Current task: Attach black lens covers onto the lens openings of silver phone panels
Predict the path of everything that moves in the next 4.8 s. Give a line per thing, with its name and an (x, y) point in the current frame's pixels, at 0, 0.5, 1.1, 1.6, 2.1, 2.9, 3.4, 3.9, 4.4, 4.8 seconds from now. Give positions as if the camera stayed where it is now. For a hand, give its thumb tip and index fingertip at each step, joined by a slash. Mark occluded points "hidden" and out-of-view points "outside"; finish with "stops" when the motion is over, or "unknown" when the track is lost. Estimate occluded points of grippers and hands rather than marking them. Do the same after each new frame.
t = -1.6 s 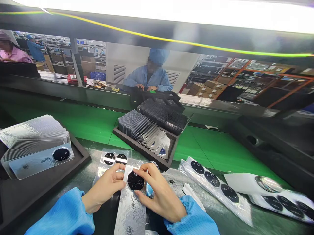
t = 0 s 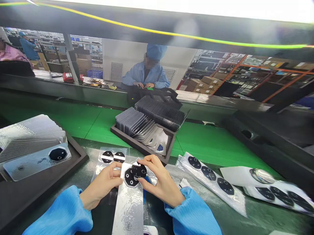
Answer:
silver phone back panel: (129, 202) (129, 203) (130, 203) (125, 202) (121, 204) (119, 201) (119, 204) (62, 174) (39, 163) (40, 163)
round black lens cover: (139, 171) (133, 178) (133, 179) (132, 179) (131, 182) (127, 178) (128, 182) (86, 162) (61, 155) (61, 155)
left hand: (126, 182)/(129, 169) (128, 182)/(129, 170) (127, 183)/(129, 170) (127, 179)/(129, 167) (130, 179)/(130, 169) (125, 171)/(126, 166) (134, 190)/(127, 166) (77, 163)/(90, 149) (55, 153)/(60, 148) outside
right hand: (142, 176)/(137, 162) (138, 185)/(130, 169) (139, 186)/(129, 170) (135, 188)/(129, 171) (129, 192)/(129, 175) (134, 177)/(130, 166) (131, 174)/(133, 177) (135, 171)/(133, 174) (119, 162)/(116, 156) (116, 156)/(117, 151)

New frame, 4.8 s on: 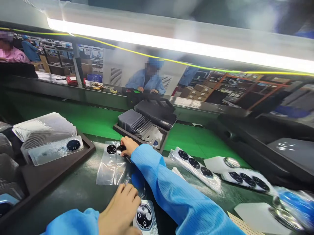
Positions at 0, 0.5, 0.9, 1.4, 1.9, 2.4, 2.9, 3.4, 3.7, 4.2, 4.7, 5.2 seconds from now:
silver phone back panel: (146, 223) (151, 220) (140, 202) (126, 181) (127, 176) (126, 178) (126, 180) (126, 181) (125, 180) (123, 183) (123, 183) (127, 181)
round black lens cover: (121, 150) (123, 152) (125, 148) (145, 150) (143, 155) (135, 175) (134, 176) (132, 176) (133, 176) (132, 177) (131, 179) (137, 166)
left hand: outside/(140, 209) (146, 229)/(143, 209) unknown
right hand: (120, 149)/(121, 145) (124, 157)/(119, 147) (125, 152)/(122, 142) (145, 153)/(144, 144) (144, 159)/(143, 149) (137, 181)/(133, 164) (136, 179)/(131, 165) (135, 181)/(128, 167) (135, 182)/(130, 166) (133, 182)/(127, 166) (133, 184)/(126, 169) (140, 172)/(133, 161)

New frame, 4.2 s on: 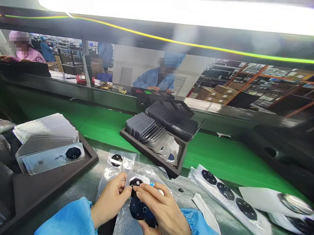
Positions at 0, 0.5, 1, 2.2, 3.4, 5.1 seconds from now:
silver phone back panel: (128, 211) (127, 212) (132, 212) (136, 208) (136, 209) (133, 214)
round black lens cover: (139, 208) (138, 209) (147, 194) (155, 180) (155, 180) (142, 212)
left hand: (135, 187)/(133, 187) (134, 189)/(135, 188) (134, 189)/(133, 187) (134, 177)/(137, 174) (134, 178)/(137, 177) (130, 183)/(134, 187)
right hand: (141, 215)/(133, 193) (140, 218)/(133, 196) (152, 207)/(142, 185) (158, 182)/(152, 172) (155, 187)/(153, 173) (142, 218)/(137, 196)

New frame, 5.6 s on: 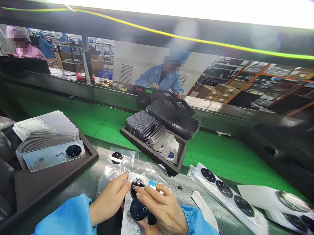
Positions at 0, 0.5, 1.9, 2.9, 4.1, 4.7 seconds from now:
silver phone back panel: (133, 211) (133, 211) (134, 208) (131, 209) (127, 209) (126, 209)
round black lens cover: (139, 209) (142, 208) (156, 179) (154, 183) stops
left hand: (130, 181)/(133, 184) (133, 180)/(133, 187) (132, 177)/(135, 178) (136, 184)/(140, 177) (133, 185)/(138, 175) (134, 184)/(137, 173)
right hand: (142, 218)/(135, 194) (144, 216)/(138, 193) (159, 186)/(154, 171) (154, 192)/(152, 175) (152, 190)/(150, 174) (152, 190)/(149, 174)

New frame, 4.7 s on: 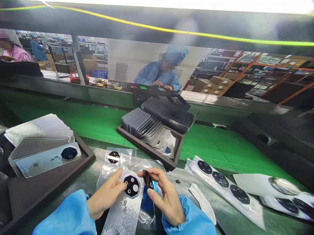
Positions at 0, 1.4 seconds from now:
silver phone back panel: (124, 208) (132, 208)
right hand: (148, 187)/(145, 172) (151, 180)/(147, 169)

